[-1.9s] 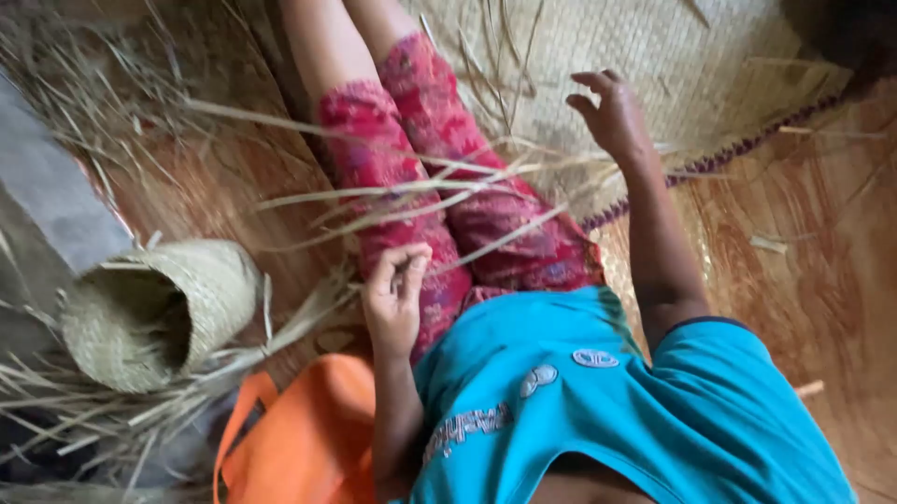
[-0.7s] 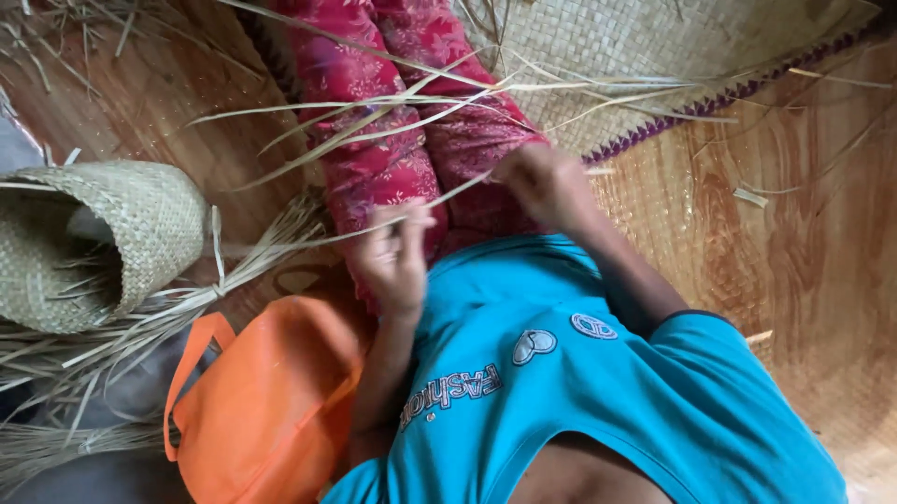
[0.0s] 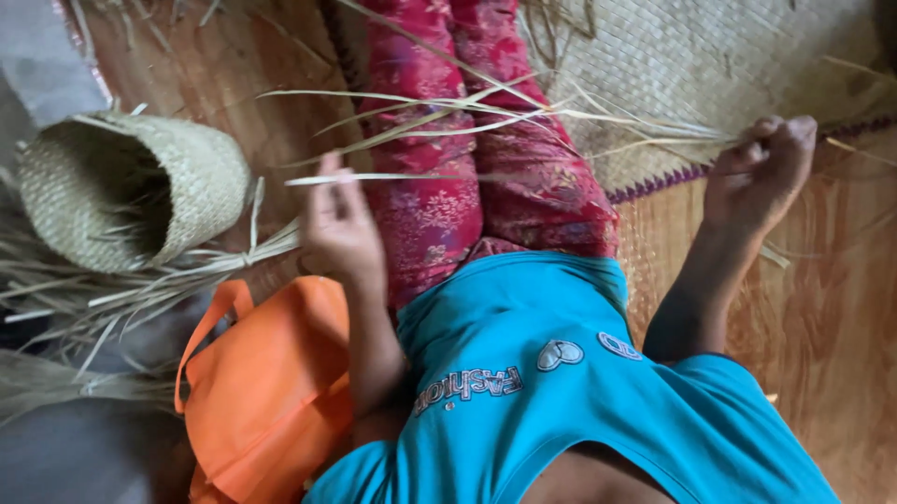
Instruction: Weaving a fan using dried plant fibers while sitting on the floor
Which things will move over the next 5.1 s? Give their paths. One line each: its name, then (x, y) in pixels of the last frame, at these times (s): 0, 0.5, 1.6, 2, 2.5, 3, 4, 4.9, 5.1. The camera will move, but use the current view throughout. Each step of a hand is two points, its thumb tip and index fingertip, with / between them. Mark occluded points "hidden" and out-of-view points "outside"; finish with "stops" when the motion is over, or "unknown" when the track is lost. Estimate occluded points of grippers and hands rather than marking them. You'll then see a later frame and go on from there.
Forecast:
dried fiber strip: (491, 178) (527, 176) (589, 157) (589, 148) (573, 134) (617, 52) hidden hidden hidden
dried fiber strip: hidden hidden hidden hidden hidden hidden (553, 112) (530, 161) (499, 163)
left hand: (346, 177)/(334, 161) (496, 180)/(510, 156) (472, 230)/(476, 216) (480, 199)/(481, 192) (468, 172)/(467, 166) (407, 157)/(410, 138) (479, 195)/(489, 184) (513, 158)/(514, 152) (384, 165)/(379, 153)
right hand: (787, 129)/(795, 141) (537, 184)/(549, 153) (726, 101)/(742, 107) (734, 98)/(750, 100) (726, 86)/(740, 92) (691, 58)/(691, 57) (581, 100)/(586, 92) (540, 166)/(543, 160) (584, 161)/(585, 154)

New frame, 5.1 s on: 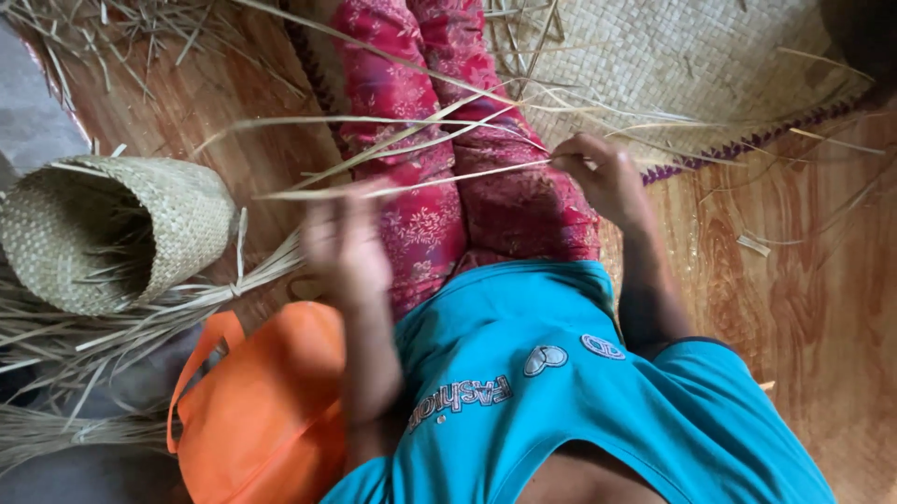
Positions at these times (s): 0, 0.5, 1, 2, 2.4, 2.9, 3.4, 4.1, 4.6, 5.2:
dried fiber strip: (469, 175) (356, 165) (505, 180) (470, 166) (450, 160) (460, 163) (533, 142) (482, 166) (467, 200) (455, 209)
left hand: (353, 188)/(347, 177) (209, 269)/(194, 267) (471, 188)/(476, 188) (351, 215)/(366, 227) (312, 211)/(324, 217) (341, 207)/(348, 214) (396, 199)/(402, 197) (458, 197)/(439, 190) (446, 206)/(430, 208) (346, 237)/(308, 242)
right hand: (553, 166)/(553, 159) (646, 167)/(631, 180) (524, 163)/(511, 165) (561, 122)/(555, 118) (564, 121)/(557, 113) (578, 118)/(570, 114) (685, 91)/(681, 84) (468, 200)/(464, 196) (495, 193)/(497, 186) (589, 164)/(594, 159)

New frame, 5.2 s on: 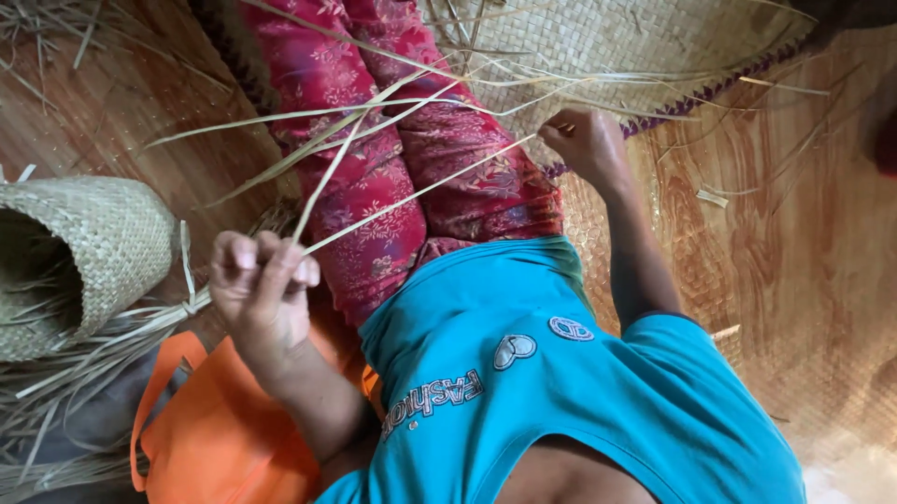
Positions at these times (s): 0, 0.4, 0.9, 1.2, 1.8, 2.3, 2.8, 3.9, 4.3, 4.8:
dried fiber strip: (406, 200) (419, 190) (434, 219) (440, 162) (425, 255) (421, 240) (457, 212) (435, 199) (439, 200) (396, 228)
left hand: (287, 250)/(244, 262) (265, 252)/(223, 269) (428, 227)/(411, 233) (430, 228)/(414, 228) (329, 264)/(290, 270) (265, 274)/(228, 281) (445, 207)/(436, 196) (427, 188)/(422, 181) (436, 195)/(426, 206) (362, 175)/(343, 142)
right hand: (540, 136)/(545, 130) (591, 114)/(597, 110) (445, 204)/(433, 197) (432, 228)/(419, 212) (531, 59)/(526, 68) (620, 42)/(604, 52) (450, 176)/(428, 174) (436, 178)/(437, 175) (440, 192)/(438, 194) (441, 220)/(422, 225)

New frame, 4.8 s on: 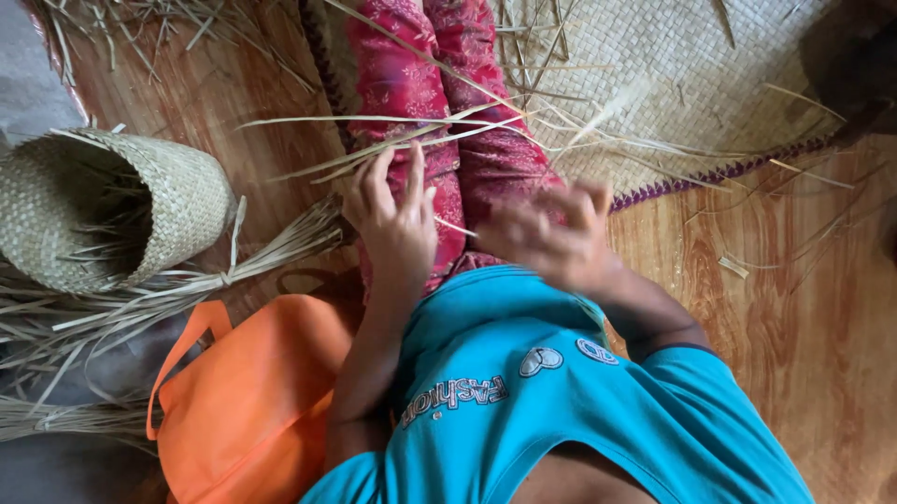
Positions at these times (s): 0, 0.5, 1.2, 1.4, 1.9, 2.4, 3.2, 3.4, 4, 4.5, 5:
dried fiber strip: (455, 228) (466, 196) (368, 154) (405, 150) (532, 143) (524, 162) (510, 172) (512, 177) (570, 68) (532, 87) hidden
dried fiber strip: hidden hidden (513, 227) (522, 219) (539, 203) (539, 203) (539, 203) (539, 203) (539, 203) (539, 203) (541, 164)
left hand: (432, 177)/(424, 144) (455, 213)/(469, 184) (413, 180)/(416, 170) (465, 189)/(468, 181) (491, 212)/(485, 216) (489, 216)/(485, 220) (446, 208)/(443, 203) (448, 204)/(446, 198) (417, 185)/(420, 173) (437, 189)/(443, 181) (482, 202)/(490, 196)
right hand: (501, 227)/(484, 228) (465, 289)/(463, 272) (603, 175)/(601, 149) (495, 224)/(484, 226) (498, 187)/(485, 186) (540, 155)/(526, 160) (577, 135)/(566, 132) (591, 142)/(592, 144) (622, 78)/(616, 83) (573, 85)/(562, 91) (552, 197)/(552, 184)

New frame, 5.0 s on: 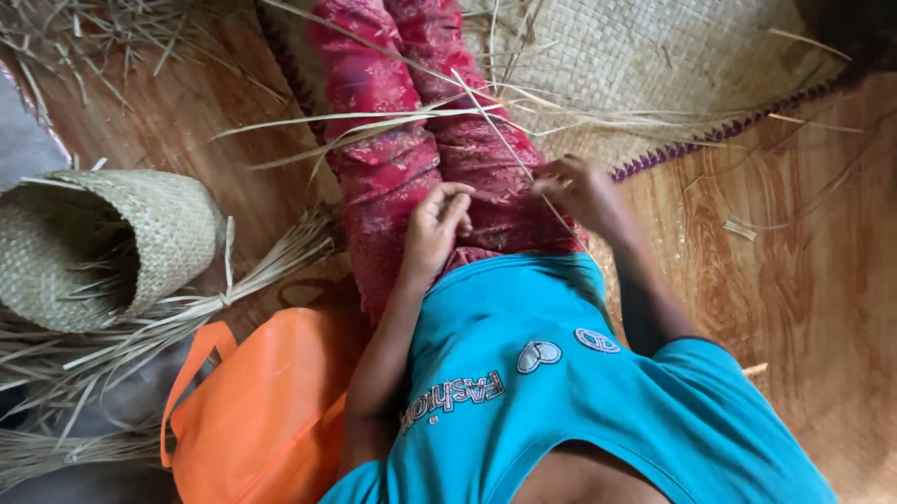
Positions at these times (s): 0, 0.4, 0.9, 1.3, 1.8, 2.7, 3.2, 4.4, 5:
dried fiber strip: (516, 157) (493, 188) (434, 172) (427, 179) (431, 169) (406, 189) (486, 151) (504, 174) (495, 166)
left hand: (464, 199)/(471, 192) (495, 197)/(493, 190) (372, 184)/(376, 180) (399, 182)/(403, 181) (357, 174)/(361, 176) (408, 181)/(407, 177) (475, 200)/(480, 204) (482, 202)/(482, 207) (457, 190)/(450, 184)
right hand: (535, 186)/(535, 172) (502, 203)/(502, 193) (608, 131)/(617, 115) (491, 178)/(491, 170) (555, 168)/(548, 167) (569, 214)/(561, 207) (517, 167)/(510, 165) (517, 150)/(517, 152) (544, 128)/(545, 134)

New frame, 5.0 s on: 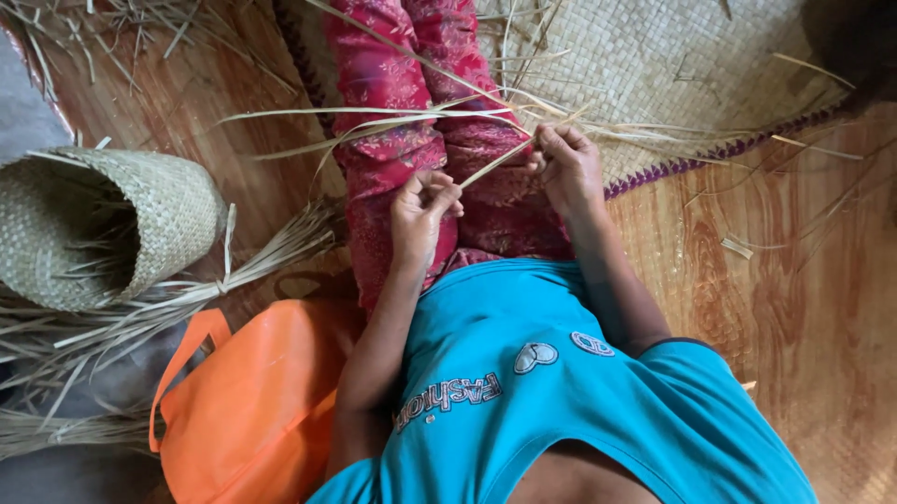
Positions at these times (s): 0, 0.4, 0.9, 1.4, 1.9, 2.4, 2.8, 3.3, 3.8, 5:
dried fiber strip: (496, 164) (496, 159) (567, 43) (528, 40) hidden hidden hidden hidden hidden hidden
long dried fiber strip: (413, 112) (413, 112) (413, 112) (413, 112) (413, 112) (413, 112) (448, 89) (500, 176) (477, 310) (523, 210)
left hand: (457, 188)/(450, 181) (445, 181)/(445, 179) (414, 182)/(409, 173) (412, 185)/(412, 177) (433, 183)/(433, 178) (431, 179)/(435, 175) (461, 184)/(463, 179) (478, 180)/(473, 180) (459, 210)/(461, 212) (498, 226)/(503, 220)
right hand: (546, 130)/(547, 136) (564, 123)/(565, 128) (646, 41)/(643, 47) (579, 46)/(576, 47) (536, 70)/(567, 47) (517, 91)/(519, 91) (503, 105)/(507, 100) (491, 183)/(492, 177) (557, 161)/(536, 162) (487, 220)/(491, 237)

